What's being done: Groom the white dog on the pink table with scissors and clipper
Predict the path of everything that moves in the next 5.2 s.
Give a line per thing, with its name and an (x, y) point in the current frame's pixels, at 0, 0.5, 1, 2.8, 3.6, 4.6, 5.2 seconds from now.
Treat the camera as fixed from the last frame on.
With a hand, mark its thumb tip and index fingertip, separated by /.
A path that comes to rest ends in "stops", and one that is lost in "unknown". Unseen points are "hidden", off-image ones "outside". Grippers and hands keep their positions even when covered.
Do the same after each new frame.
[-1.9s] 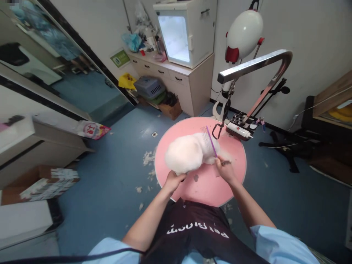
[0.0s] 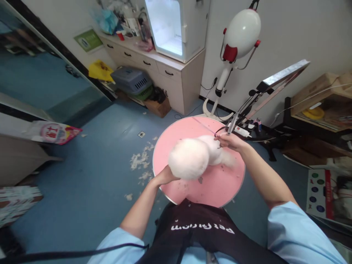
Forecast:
purple grooming comb: (206, 128) (210, 141) (207, 155) (198, 187) (191, 186) stops
metal grooming scissors: (232, 125) (228, 140) (224, 168) (197, 183) (204, 168) (205, 166) (195, 180)
left hand: (184, 179)/(182, 161) (184, 179)/(179, 160) (183, 176)/(180, 159) (179, 170)/(181, 162) stops
right hand: (215, 141)/(214, 145) (217, 148)/(214, 151) (213, 165)/(211, 171) (190, 186)/(194, 184) (196, 178)/(198, 171) (202, 179)/(203, 173) (187, 187)/(192, 180)

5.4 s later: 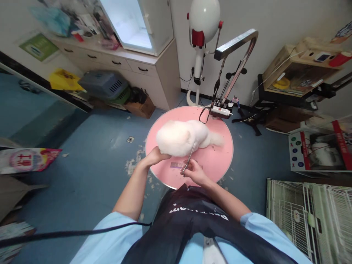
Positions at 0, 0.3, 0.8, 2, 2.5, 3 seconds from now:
white dog: (183, 137) (183, 138) (183, 139) (181, 147) (181, 146) hidden
metal grooming scissors: (188, 160) (191, 157) (198, 145) (191, 126) (188, 127) (184, 126)
left hand: (171, 156)/(172, 149) (171, 157)/(172, 151) (170, 160)/(171, 154) (166, 168)/(169, 159) (169, 163)/(172, 157) unknown
right hand: (180, 172)/(184, 165) (183, 169)/(187, 163) (200, 159)/(203, 155) (203, 128)/(201, 128) (200, 126)/(200, 128) (194, 124)/(196, 126)

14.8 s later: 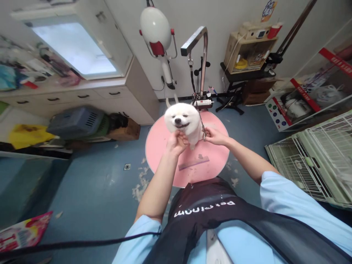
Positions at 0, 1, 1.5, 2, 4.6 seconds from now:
metal grooming scissors: (202, 126) (190, 137) (184, 142) (187, 142) hidden
left hand: (183, 133)/(179, 133) (178, 129)/(178, 134) (178, 130)/(177, 135) (177, 130)/(176, 135) (180, 125)/(176, 128)

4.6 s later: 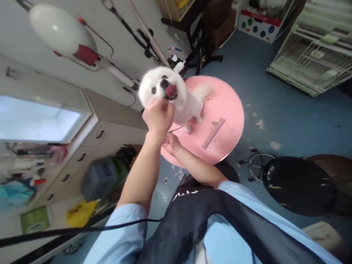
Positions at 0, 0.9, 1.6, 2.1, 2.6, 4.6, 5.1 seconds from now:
white dog: (173, 95) (179, 98) (180, 98) (177, 97) (178, 97) (175, 103) (174, 102)
metal grooming scissors: hidden (178, 133) hidden hidden (193, 120) hidden hidden

